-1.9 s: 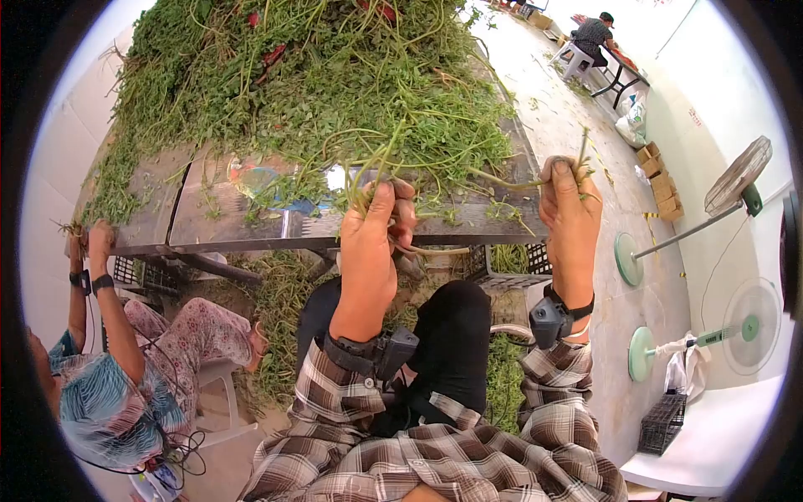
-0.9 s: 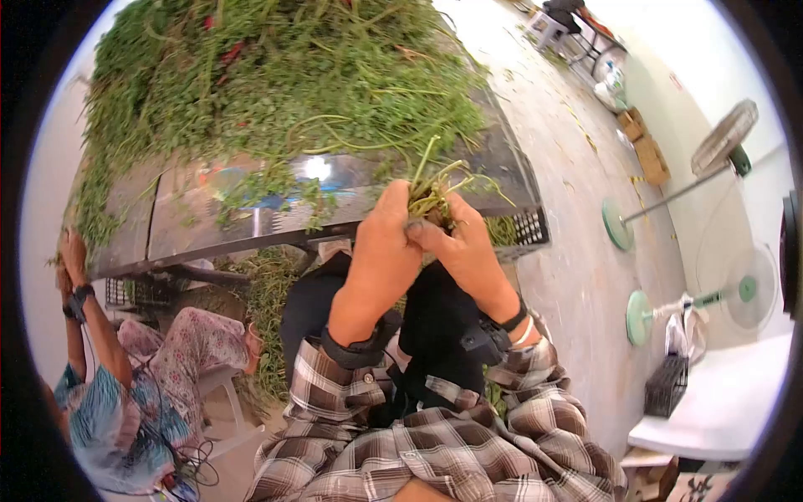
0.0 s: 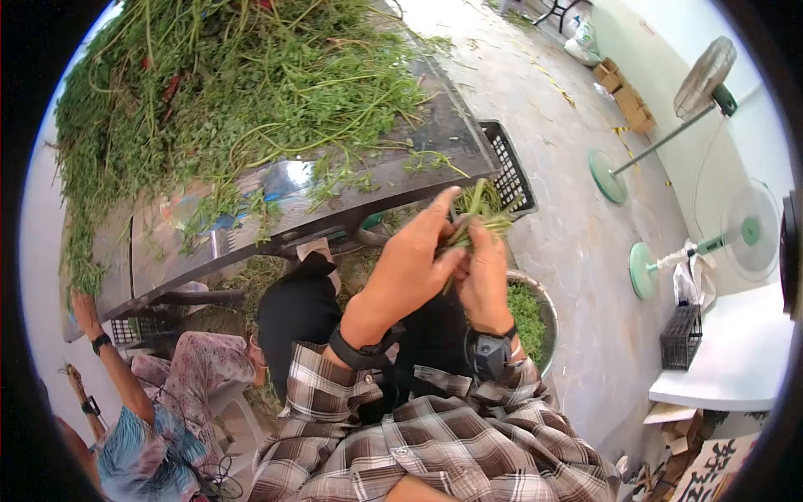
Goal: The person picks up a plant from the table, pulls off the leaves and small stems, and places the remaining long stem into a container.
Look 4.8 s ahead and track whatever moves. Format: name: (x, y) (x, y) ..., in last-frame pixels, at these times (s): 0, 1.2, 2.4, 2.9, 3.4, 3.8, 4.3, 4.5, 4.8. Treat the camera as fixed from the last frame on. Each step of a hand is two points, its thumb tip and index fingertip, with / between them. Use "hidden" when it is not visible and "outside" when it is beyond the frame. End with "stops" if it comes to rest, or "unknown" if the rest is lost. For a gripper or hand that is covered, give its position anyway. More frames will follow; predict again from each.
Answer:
small leafy sprig: (263, 213) (263, 213) (201, 211) (210, 198) (238, 187) (261, 178) (287, 167) (302, 167) (344, 161)
left hand: (455, 250)/(452, 190) (315, 184)/(324, 164) (166, 238)/(161, 234) (176, 229)/(177, 225) (195, 215)/(201, 205) (219, 204)/(225, 193) (248, 193)/(252, 178) (250, 191)/(258, 169) (279, 181)/(293, 152)
right hand: (479, 218)/(465, 220) (446, 163)/(449, 152) (263, 206)/(246, 196) (285, 146)/(284, 142) (324, 198)/(323, 185) (313, 128)/(314, 128) (288, 152)/(286, 152) (278, 188)/(277, 174) (310, 191)/(305, 169)

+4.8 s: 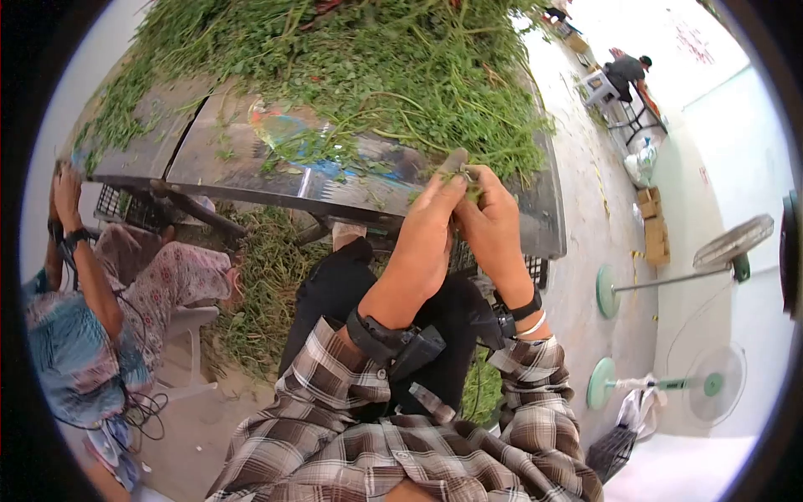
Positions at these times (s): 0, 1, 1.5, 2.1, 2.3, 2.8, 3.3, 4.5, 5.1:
branching green plant with a straight stem: hidden hidden hidden outside outside outside outside (392, 34) (412, 58)
left hand: (454, 179)/(465, 160) (357, 152)/(357, 130) (379, 157)/(386, 138) (362, 158)/(366, 137) (370, 159)/(372, 139) (340, 144)/(345, 128) (323, 148)/(332, 134) (395, 162)/(408, 149) (401, 166)/(416, 153)
right hand: (456, 200)/(459, 178) (478, 243)/(477, 224) (383, 169)/(368, 146) (387, 104)/(379, 98) (432, 44)/(425, 41) outside outside (425, 87)/(420, 100) (432, 76)/(439, 83)

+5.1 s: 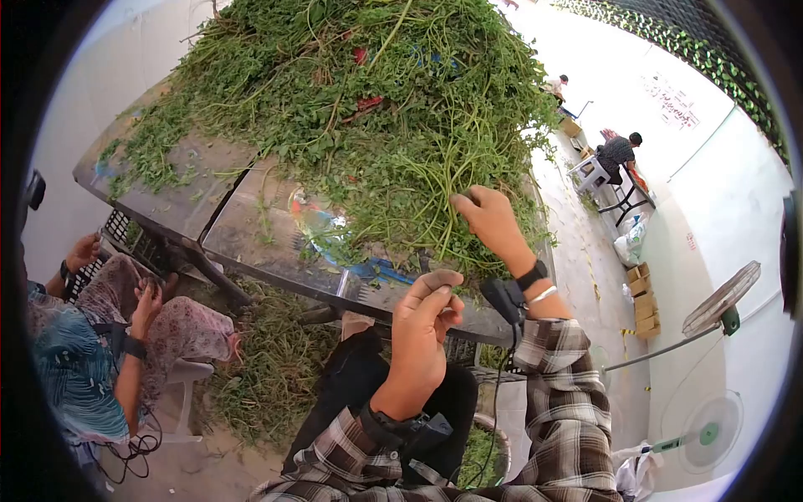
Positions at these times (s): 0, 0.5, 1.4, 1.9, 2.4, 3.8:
leafy green plant with curved stems: (479, 141) (484, 139) (494, 200) (575, 153) (525, 157) (428, 244)
left hand: (443, 288)/(455, 277) (442, 296)/(454, 283) (454, 297)/(464, 287) (461, 299)/(471, 289) (458, 298)/(468, 287) (392, 280)/(403, 259)
right hand: (461, 198)/(465, 202) (483, 167)/(478, 171) (532, 207)/(526, 220) (640, 186)/(627, 186) (569, 199)/(553, 207) (468, 233)/(471, 209)

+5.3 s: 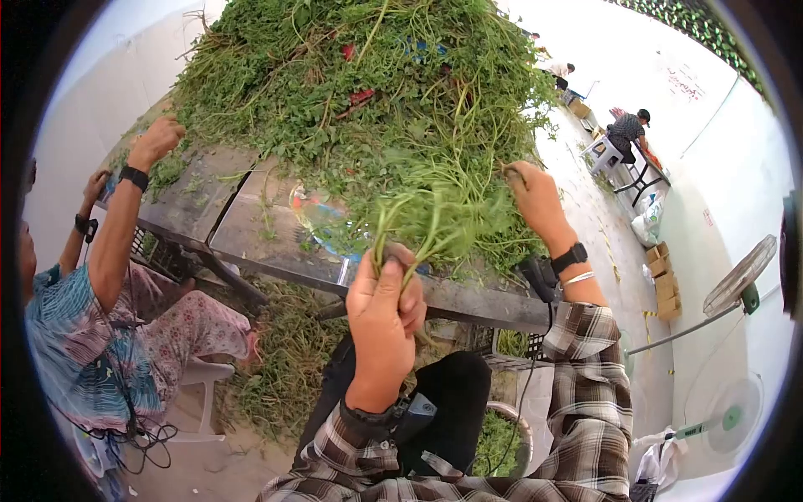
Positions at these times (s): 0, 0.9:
leafy green plant with curved stems: (412, 226) (438, 235)
left hand: (394, 258)/(406, 256) (434, 268)/(443, 267)
right hand: (513, 178)/(511, 169) (490, 270)/(489, 246)

